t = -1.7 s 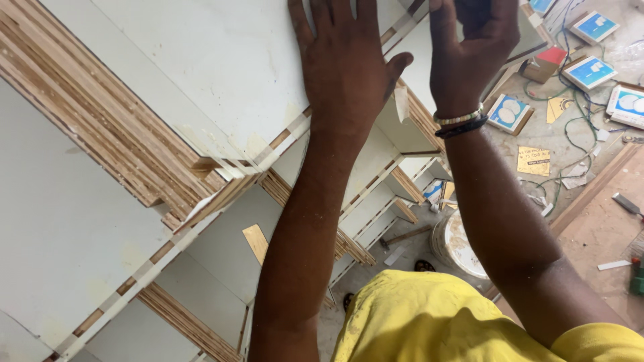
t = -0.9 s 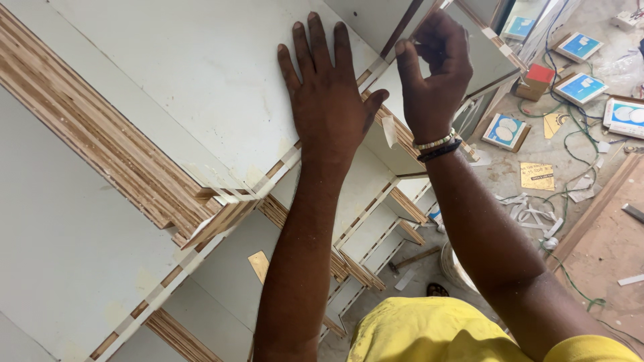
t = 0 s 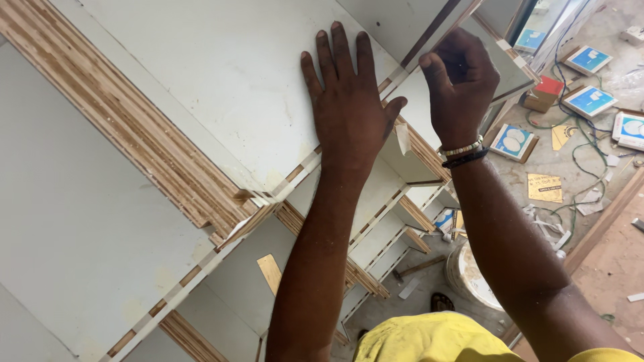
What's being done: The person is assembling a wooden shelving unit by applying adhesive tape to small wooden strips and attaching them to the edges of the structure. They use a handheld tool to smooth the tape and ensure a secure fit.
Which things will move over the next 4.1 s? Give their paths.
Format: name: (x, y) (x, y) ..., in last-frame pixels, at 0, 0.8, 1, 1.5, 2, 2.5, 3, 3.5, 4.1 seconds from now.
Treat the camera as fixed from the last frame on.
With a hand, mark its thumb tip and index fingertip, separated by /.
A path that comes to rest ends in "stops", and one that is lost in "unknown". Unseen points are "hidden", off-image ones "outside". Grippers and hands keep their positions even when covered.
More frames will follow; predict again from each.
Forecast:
gold laminate strip: (453, 27) (453, 7) (457, 6) (448, 4) outside outside outside outside hidden
left hand: (401, 101)/(356, 34) (432, 96)/(367, 12) (498, 34)/outside (468, 1)/outside (466, 10)/outside (470, 2)/outside (467, 11)/outside (453, 26)/outside unknown
right hand: (422, 57)/(444, 36) (415, 57)/(433, 44) (410, 57)/(430, 43) (408, 52)/(424, 50) (399, 66)/(426, 46) (400, 61)/(425, 54) (410, 84)/(439, 33) (408, 69)/(421, 55) (421, 55)/(427, 48)

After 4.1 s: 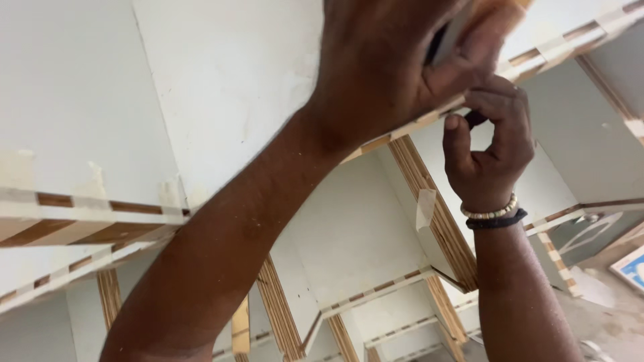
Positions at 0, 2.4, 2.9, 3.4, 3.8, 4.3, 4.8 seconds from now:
gold laminate strip: hidden (423, 93) (429, 78) (469, 29) (468, 70) (454, 20) (503, 203)
right hand: (450, 109)/(465, 103) (473, 107)/(462, 107) (445, 99)/(459, 98) (444, 115)/(455, 90) (496, 84)/(536, 4) (488, 54)/(471, 6) (514, 233)/(539, 220)

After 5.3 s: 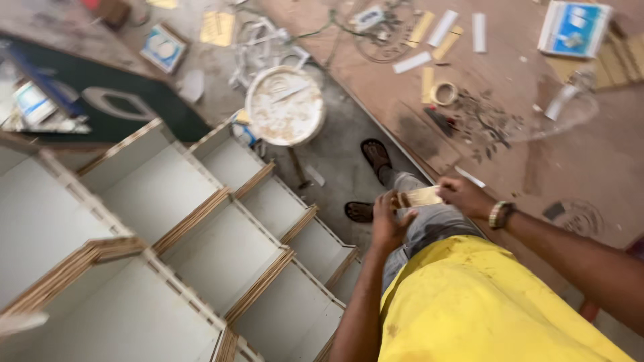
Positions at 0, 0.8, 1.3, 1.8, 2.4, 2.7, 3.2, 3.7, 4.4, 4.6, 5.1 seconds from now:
gold laminate strip: (423, 196) (473, 66) hidden hidden hidden hidden hidden hidden hidden hidden hidden
gold laminate strip with black line: (428, 84) (428, 84) (428, 84) (415, 103) (403, 163) (398, 160) (419, 136) (428, 141) (447, 188) (446, 169) (429, 160)
left hand: (415, 213)/(394, 190) (393, 198)/(388, 199) (421, 207)/(421, 209) (401, 191)/(400, 192) (380, 153)/(380, 153) (382, 154)/(383, 154) (407, 129)/(408, 129) (420, 149)/(411, 145) (457, 194)/(455, 195) (453, 179)/(453, 179) (435, 170)/(435, 171)
right hand: (436, 191)/(441, 199) (471, 107)/(468, 114) unknown

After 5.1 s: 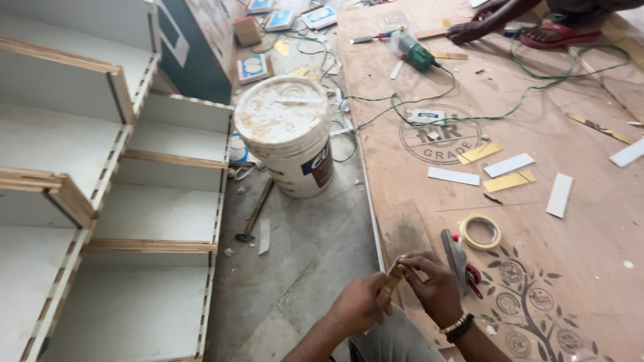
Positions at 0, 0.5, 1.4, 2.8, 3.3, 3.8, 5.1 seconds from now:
gold laminate strip with black line: (391, 282) (387, 295) (397, 299) (396, 306) (397, 304) (388, 294) (392, 296)
left hand: (386, 290)/(387, 295) (393, 297)/(390, 301) (397, 309)/(391, 301) (398, 315)/(392, 311) (397, 316)/(390, 312) (388, 303)/(385, 301) (396, 305)/(393, 303)
right hand: (403, 269)/(403, 260) (404, 279)/(402, 270) (409, 281)/(410, 277) (408, 290)/(410, 282) (406, 286)/(414, 285) (404, 282)/(410, 279) (404, 285)/(404, 278)

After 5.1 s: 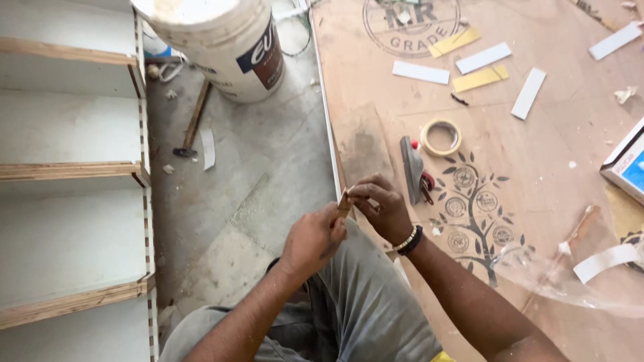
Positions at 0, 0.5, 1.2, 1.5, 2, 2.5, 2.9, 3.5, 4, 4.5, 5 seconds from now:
gold laminate strip with black line: (343, 206) (342, 210) (341, 202) (342, 201) (341, 195) (331, 194) (331, 193) (333, 198) (357, 194) (382, 181) (385, 176)
left hand: (342, 221)/(338, 218) (339, 221)/(335, 220) (337, 216)/(333, 219) (337, 215)/(331, 217) (340, 211)/(334, 209) (328, 207)/(324, 208) (330, 209)/(328, 211) (332, 214)/(328, 217) (349, 212)/(348, 210) (379, 189)/(377, 193) (376, 182)/(375, 183)
right hand: (351, 199)/(352, 192) (350, 197)/(348, 191) (349, 192)/(352, 179) (350, 187)/(352, 182) (348, 182)/(356, 179) (340, 186)/(343, 183) (340, 190)/(340, 182) (340, 189)/(342, 184) (365, 193)/(367, 193) (390, 177)/(394, 174) (392, 179)/(395, 177)

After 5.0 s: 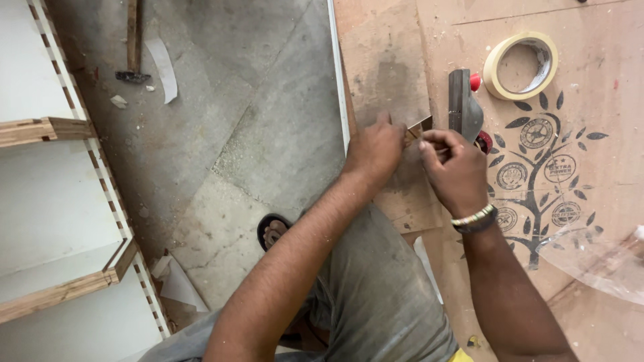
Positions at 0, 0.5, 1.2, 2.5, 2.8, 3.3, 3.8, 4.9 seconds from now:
gold laminate strip with black line: (415, 131) (382, 138) (390, 148) (317, 281) outside outside (203, 331) (267, 283)
grey hand plane with red knob: (465, 109) (444, 140) (444, 141) hidden (441, 154) stops
left hand: (400, 137)/(398, 136) (414, 134)/(427, 127) (410, 114)/(389, 101) (339, 262)/(338, 228) outside/(257, 330) outside/(207, 323) (197, 334)/(226, 299) (264, 241)/(276, 216)
right hand: (427, 141)/(430, 136) (453, 130)/(455, 128) (458, 129)/(454, 137) (345, 251)/(356, 236) (271, 326)/(274, 341) (221, 324)/(216, 339) (205, 322)/(234, 290) (549, 117)/(553, 114)

